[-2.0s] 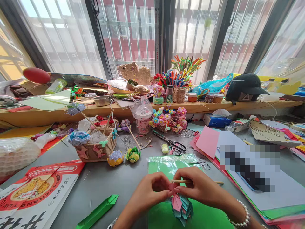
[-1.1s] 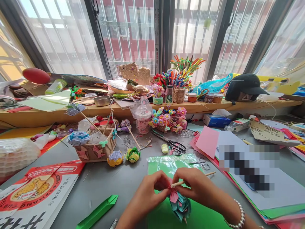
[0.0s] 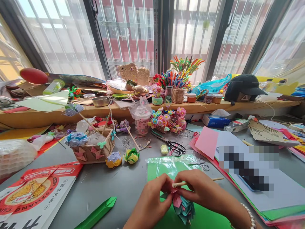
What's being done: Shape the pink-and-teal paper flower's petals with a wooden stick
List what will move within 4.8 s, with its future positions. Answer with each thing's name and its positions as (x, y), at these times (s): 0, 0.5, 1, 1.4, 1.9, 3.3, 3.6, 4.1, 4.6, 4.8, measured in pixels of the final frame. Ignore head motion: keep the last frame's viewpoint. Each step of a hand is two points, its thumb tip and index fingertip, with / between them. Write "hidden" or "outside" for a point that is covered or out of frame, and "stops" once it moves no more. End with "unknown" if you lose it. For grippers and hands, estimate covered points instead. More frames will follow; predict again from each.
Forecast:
pink-and-teal paper flower: (183, 205) (183, 205) (182, 206) (182, 206) (183, 207) (171, 187) (173, 198) (174, 212) (175, 210) (174, 209)
wooden stick: (198, 181) (198, 181) (197, 182) (197, 183) (198, 182) (196, 181) (196, 186) (193, 188) (201, 191) (203, 191)
left hand: (172, 195)/(174, 196) (172, 193)/(172, 193) (173, 191)/(173, 192) (174, 193)/(173, 192) (173, 193)/(174, 194) (165, 188)/(172, 184) (166, 187)/(169, 180) (171, 191)/(166, 190) (172, 189)/(165, 191) (170, 188)/(165, 190)
right hand: (178, 190)/(176, 191) (178, 190)/(175, 193) (175, 193)/(177, 194) (176, 192)/(176, 192) (178, 191)/(178, 195) (175, 185)/(174, 188) (176, 190)/(172, 194) (171, 194)/(171, 197) (179, 195)/(173, 196) (180, 196)/(175, 197)

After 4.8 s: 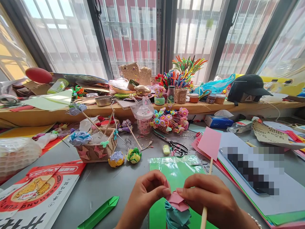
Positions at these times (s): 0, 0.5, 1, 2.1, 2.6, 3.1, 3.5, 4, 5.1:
pink-and-teal paper flower: (177, 211) (171, 172) (173, 176) (175, 170) (170, 182) (171, 183) (165, 175) (161, 167) (170, 172)
wooden stick: (208, 193) (195, 174) (195, 177) (204, 184) (199, 188) (199, 189) (199, 170) (198, 175) (195, 176)
left hand: (173, 189)/(168, 191) (165, 196)/(175, 188) unknown
right hand: (184, 197)/(178, 198) (183, 175)/(182, 179) (180, 175)/(182, 187) (187, 184)/(182, 188) (183, 195)/(182, 200) (183, 190)/(181, 198) (200, 175)/(185, 170) (190, 174)/(185, 170) (180, 177)/(179, 182)

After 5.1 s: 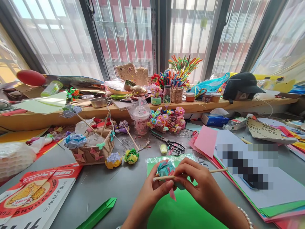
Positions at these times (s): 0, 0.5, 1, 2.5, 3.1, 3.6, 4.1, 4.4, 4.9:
wooden stick: (191, 174) (193, 178) (196, 181) (187, 173) (193, 178) (191, 176) (194, 176) (194, 175) (194, 178)
left hand: (172, 182)/(167, 163) (173, 180)/(167, 162) (173, 183)/(167, 164) (173, 180)/(164, 162) (174, 180)/(166, 162) (167, 170)/(166, 165) (170, 179)/(167, 163) (172, 180)/(167, 163) (173, 181)/(166, 163)
right hand: (176, 175)/(175, 181) (177, 172)/(177, 187) (174, 176)/(173, 185) (177, 166)/(172, 179) (172, 176)/(172, 180) (174, 174)/(170, 178) (174, 174)/(172, 178) (176, 176)/(174, 174) (172, 179)/(173, 181)

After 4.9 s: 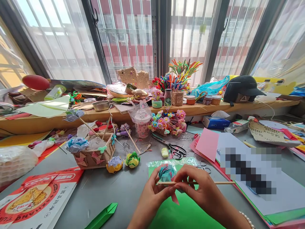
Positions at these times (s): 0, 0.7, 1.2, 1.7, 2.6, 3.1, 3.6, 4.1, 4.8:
pink-and-teal paper flower: (167, 175) (168, 175) (169, 172) (170, 173) (168, 174) (170, 175) (170, 170) (171, 168) (168, 168)
wooden stick: (196, 183) (194, 181) (193, 180) (194, 179) (202, 183) (203, 188) (201, 181) (193, 179) (192, 177)
left hand: (175, 185)/(168, 167) (175, 185)/(169, 167) (165, 183)/(172, 178) (165, 183)/(171, 182) (166, 182)/(174, 181) (169, 186)/(176, 185) (167, 184)/(174, 181) (164, 185)/(171, 180) (166, 188)/(172, 181)
right hand: (174, 183)/(175, 186) (176, 178)/(175, 184) (174, 179)/(172, 184) (174, 180)/(173, 185) (171, 178)/(174, 185) (174, 185)/(175, 188) (175, 181)/(174, 186) (174, 179)/(175, 184) (172, 182)/(171, 183)

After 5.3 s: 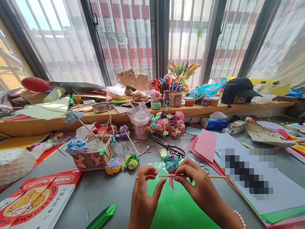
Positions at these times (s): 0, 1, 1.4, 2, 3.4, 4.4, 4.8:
pink-and-teal paper flower: (171, 165) (171, 166) (167, 174) (164, 178) (165, 180) (165, 180) (166, 184)
wooden stick: (193, 176) (193, 178) (187, 184) (186, 187) (186, 185) (192, 188) (190, 191)
left hand: (163, 179)/(159, 172) (174, 186)/(168, 179) (171, 189)/(164, 163) (172, 193)/(168, 169) (171, 190)/(169, 171) (176, 197)/(168, 168) (174, 198)/(171, 174)
right hand: (175, 175)/(174, 179) (177, 176)/(176, 182) (172, 186)/(170, 191) (170, 190)/(169, 195) (172, 187)/(170, 192) (175, 191)/(171, 192) (174, 194)/(171, 196)

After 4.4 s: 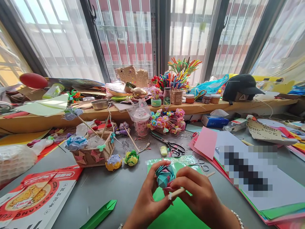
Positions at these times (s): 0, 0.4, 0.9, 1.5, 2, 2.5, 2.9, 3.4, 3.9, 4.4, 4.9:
pink-and-teal paper flower: (165, 177) (165, 180) (164, 181) (169, 182) (172, 190) (170, 184) (171, 192) (168, 183) (168, 179) (169, 184) (168, 181)
wooden stick: (192, 184) (190, 188) (189, 187) (189, 178) (194, 184) (192, 178) (194, 184) (189, 178) (189, 175) (188, 180) (189, 179)
left hand: (176, 193)/(168, 165) (174, 194)/(171, 170) (173, 193)/(171, 173) (175, 203)/(168, 167) (175, 207)/(172, 176) (172, 197)/(168, 170) (171, 209)/(172, 180) (171, 198)/(169, 170) (169, 196)/(167, 167) (169, 195)/(170, 173) (170, 195)/(169, 169)
right hand: (175, 187)/(170, 189) (173, 190)/(170, 193) (176, 188)/(170, 192) (178, 191)/(170, 169) (180, 199)/(174, 181) (177, 192)/(173, 172) (180, 200)/(175, 185) (177, 194)/(171, 172) (174, 190)/(170, 169) (174, 193)/(169, 175) (174, 192)/(168, 171)

